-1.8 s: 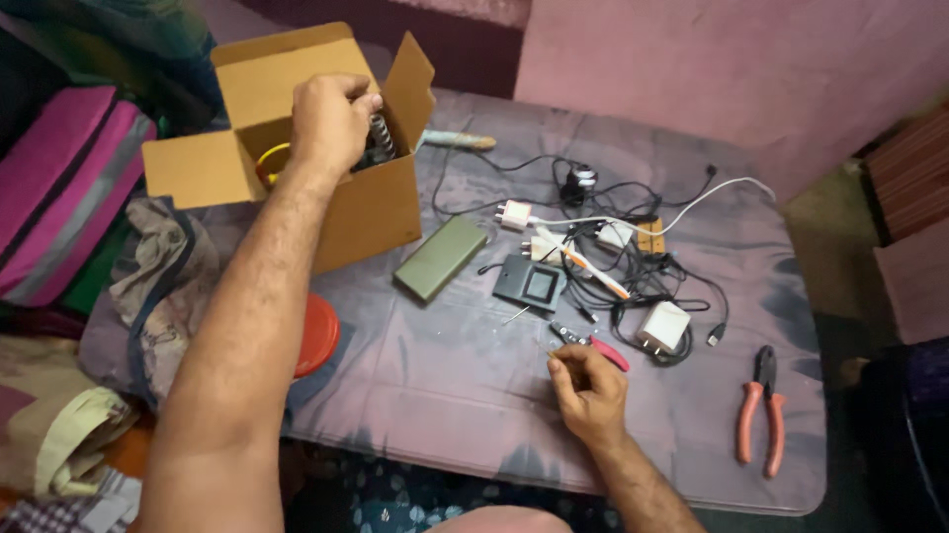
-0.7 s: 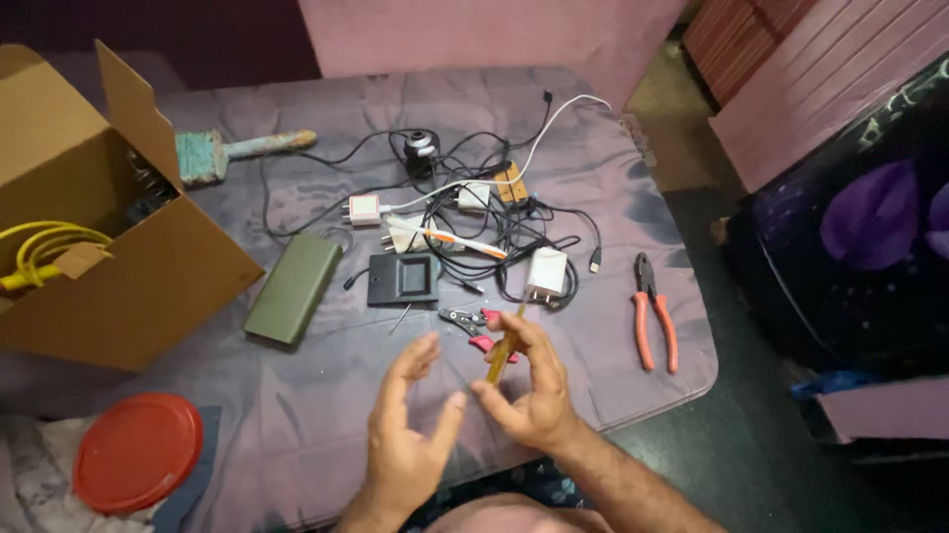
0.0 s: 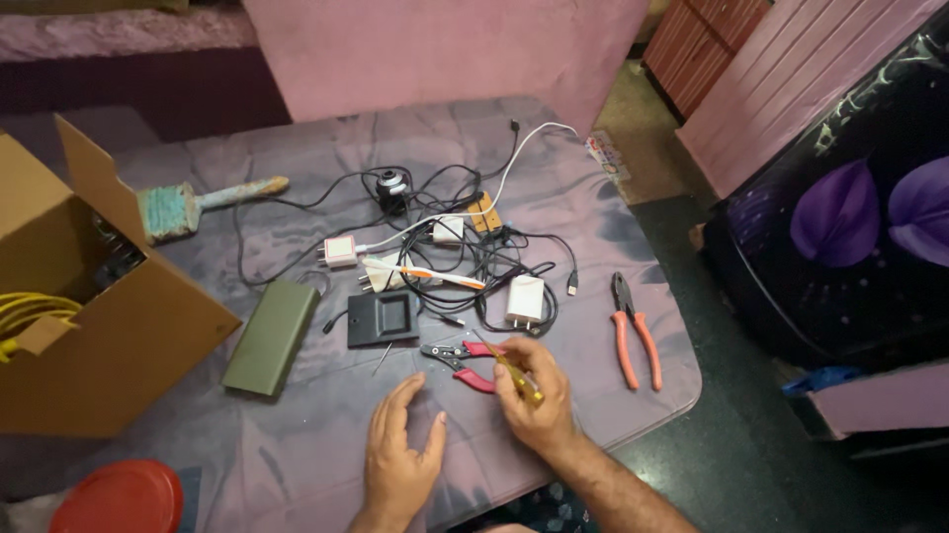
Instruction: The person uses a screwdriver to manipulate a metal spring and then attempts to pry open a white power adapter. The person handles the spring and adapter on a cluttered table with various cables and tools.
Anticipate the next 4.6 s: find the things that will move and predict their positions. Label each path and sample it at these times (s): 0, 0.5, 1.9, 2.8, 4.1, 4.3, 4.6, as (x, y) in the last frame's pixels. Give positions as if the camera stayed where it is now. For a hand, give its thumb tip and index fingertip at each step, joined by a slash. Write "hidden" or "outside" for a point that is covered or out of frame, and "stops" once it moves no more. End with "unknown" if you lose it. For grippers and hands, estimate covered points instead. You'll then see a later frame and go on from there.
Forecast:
yellow-handled screwdriver: (515, 375) (589, 288) (356, 61) outside hidden hidden hidden
left hand: (439, 416)/(417, 378) (441, 413)/(430, 386) (438, 411)/(434, 408) (437, 407)/(430, 404) stops
right hand: (499, 364)/(506, 343) (571, 273)/(577, 259) (355, 82)/(350, 59) outside unknown

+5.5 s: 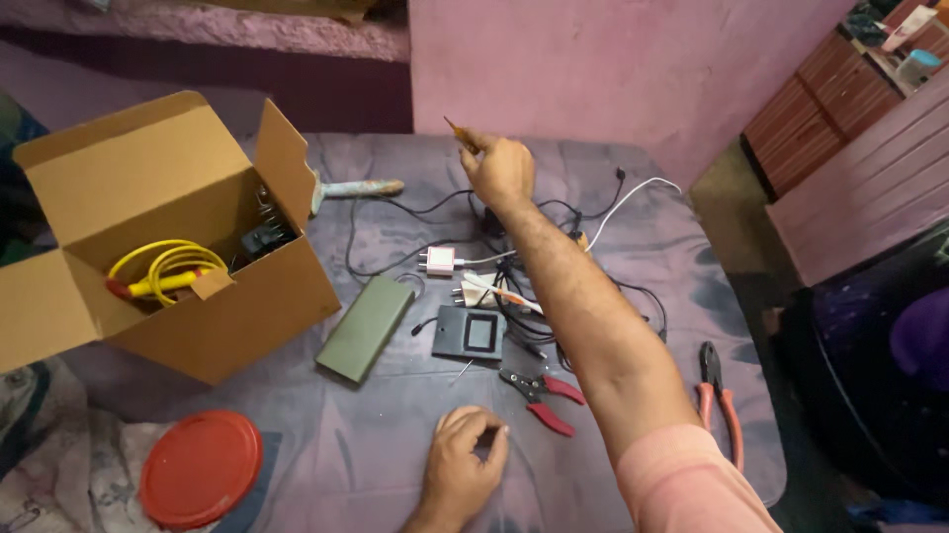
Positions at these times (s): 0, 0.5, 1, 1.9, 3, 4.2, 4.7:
yellow-handled screwdriver: (464, 138) (533, 146) (702, 335) (628, 381) (572, 421) (560, 453) (564, 452)
white power adapter: (613, 344) (613, 344) (613, 344) (598, 374) (525, 421) (485, 409) (482, 408)
left hand: (503, 428)/(496, 426) (500, 429)/(494, 426) (500, 430)/(496, 425) (553, 443)/(527, 391) (537, 466)/(528, 399) (501, 418)/(486, 386) (508, 411)/(480, 386)
right hand: (461, 149)/(464, 128) (522, 146)/(527, 140) (692, 313)/(677, 316) (587, 399)/(615, 343) (535, 450)/(533, 399) (524, 435)/(524, 421) (529, 436)/(524, 424)

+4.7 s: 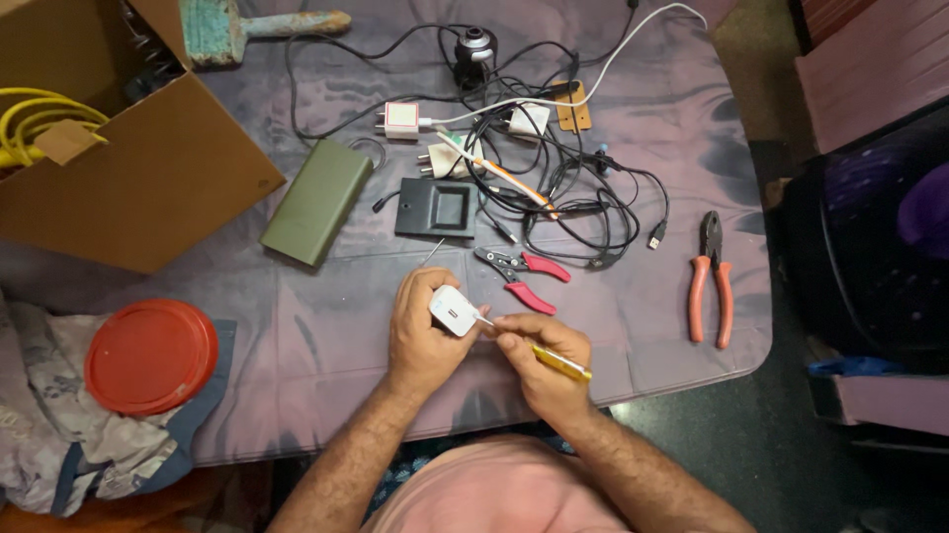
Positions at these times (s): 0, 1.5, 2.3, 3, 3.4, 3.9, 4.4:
yellow-handled screwdriver: (543, 352) (529, 365) stops
right hand: (506, 336)/(501, 323) (495, 337)/(495, 327) stops

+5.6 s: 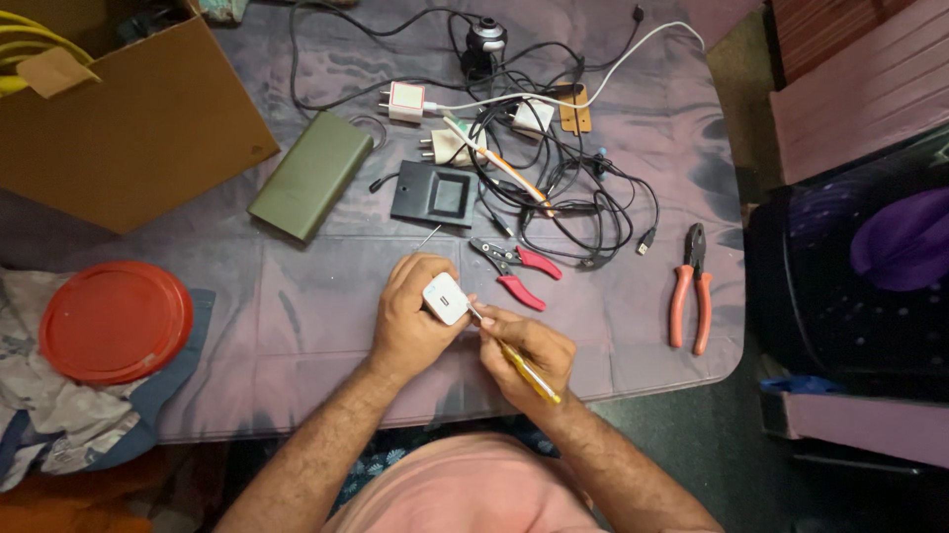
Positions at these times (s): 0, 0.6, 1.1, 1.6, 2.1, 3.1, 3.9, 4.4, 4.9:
yellow-handled screwdriver: (520, 364) (526, 356) (520, 351) stops

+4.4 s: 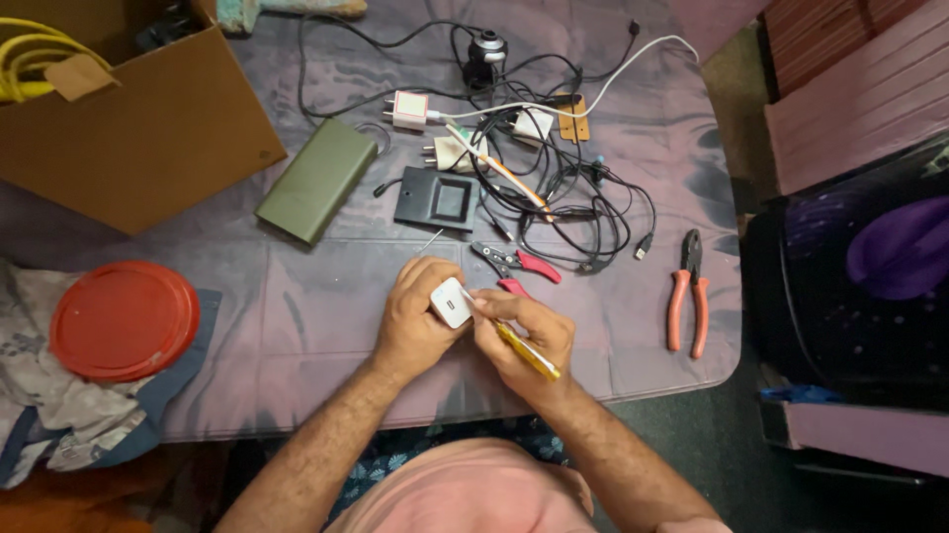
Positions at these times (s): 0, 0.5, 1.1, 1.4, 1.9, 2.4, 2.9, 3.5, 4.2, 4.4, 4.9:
yellow-handled screwdriver: (519, 342) (522, 347) (522, 354) (519, 352) (521, 356) (517, 350) (519, 350) (513, 347) (550, 329) (562, 373) (517, 407)
white power adapter: (451, 303) (452, 300) (448, 297) (448, 296) (445, 295) (446, 298) (447, 300) (443, 295) (441, 303) (449, 347) (447, 311)
left hand: (470, 308)/(457, 279) (469, 308)/(456, 277) (466, 304)/(453, 275) (466, 303)/(453, 274) (472, 300)/(451, 276) (465, 304)/(453, 277) (467, 306)/(452, 279) (465, 302)/(449, 275) (431, 328)/(467, 274) (395, 356)/(491, 302) (439, 343)/(481, 273)
right hand: (482, 317)/(485, 306) (484, 319)/(487, 307) (483, 324)/(484, 314) (480, 326)/(484, 315) (484, 327)/(489, 318) (483, 322)/(488, 314) (480, 320)/(484, 310) (477, 317)/(481, 306) (508, 306)/(512, 297) (524, 340)/(528, 329) (455, 350)/(461, 341)

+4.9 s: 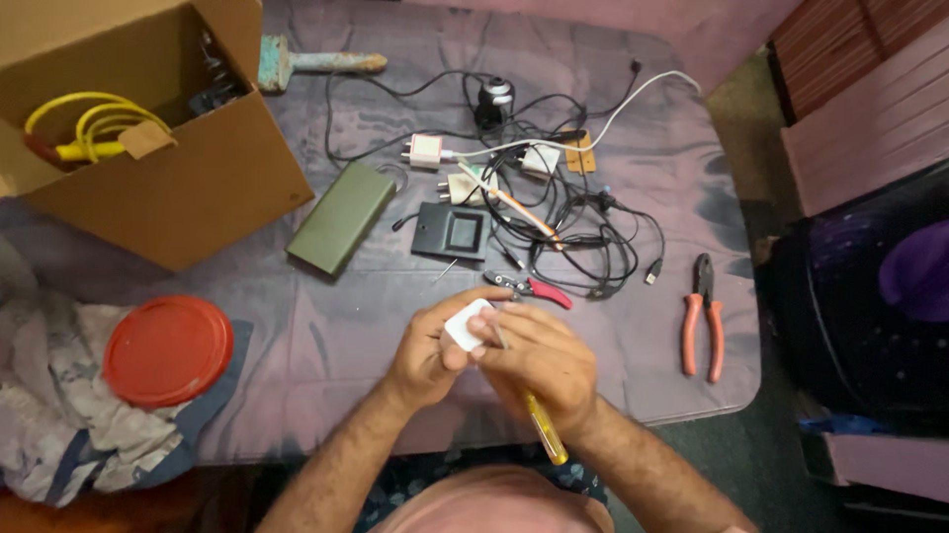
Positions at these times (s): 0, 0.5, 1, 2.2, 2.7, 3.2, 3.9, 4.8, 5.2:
yellow-handled screwdriver: (537, 415) (598, 365) (530, 335) (542, 273) (524, 306) (515, 307) (495, 325) (501, 313) (505, 313)
white power adapter: (469, 326) (467, 294) (473, 274) (451, 251) (466, 276) (457, 271) (444, 269) (452, 269) (453, 269)
left hand: (461, 352)/(499, 293) (467, 319)/(486, 261) (427, 254)/(490, 245) (429, 242)/(462, 205) (412, 231)/(484, 258) (430, 243)/(461, 241) (411, 233)/(447, 244) (422, 236)/(450, 244) (425, 234)/(453, 242)
right hand: (477, 362)/(481, 351) (556, 329)/(521, 310) (499, 301)/(501, 284) (504, 264)/(502, 261) (479, 288)/(492, 259) (481, 281)/(486, 255) (464, 299)/(466, 282) (472, 287)/(475, 278) (473, 284)/(478, 279)

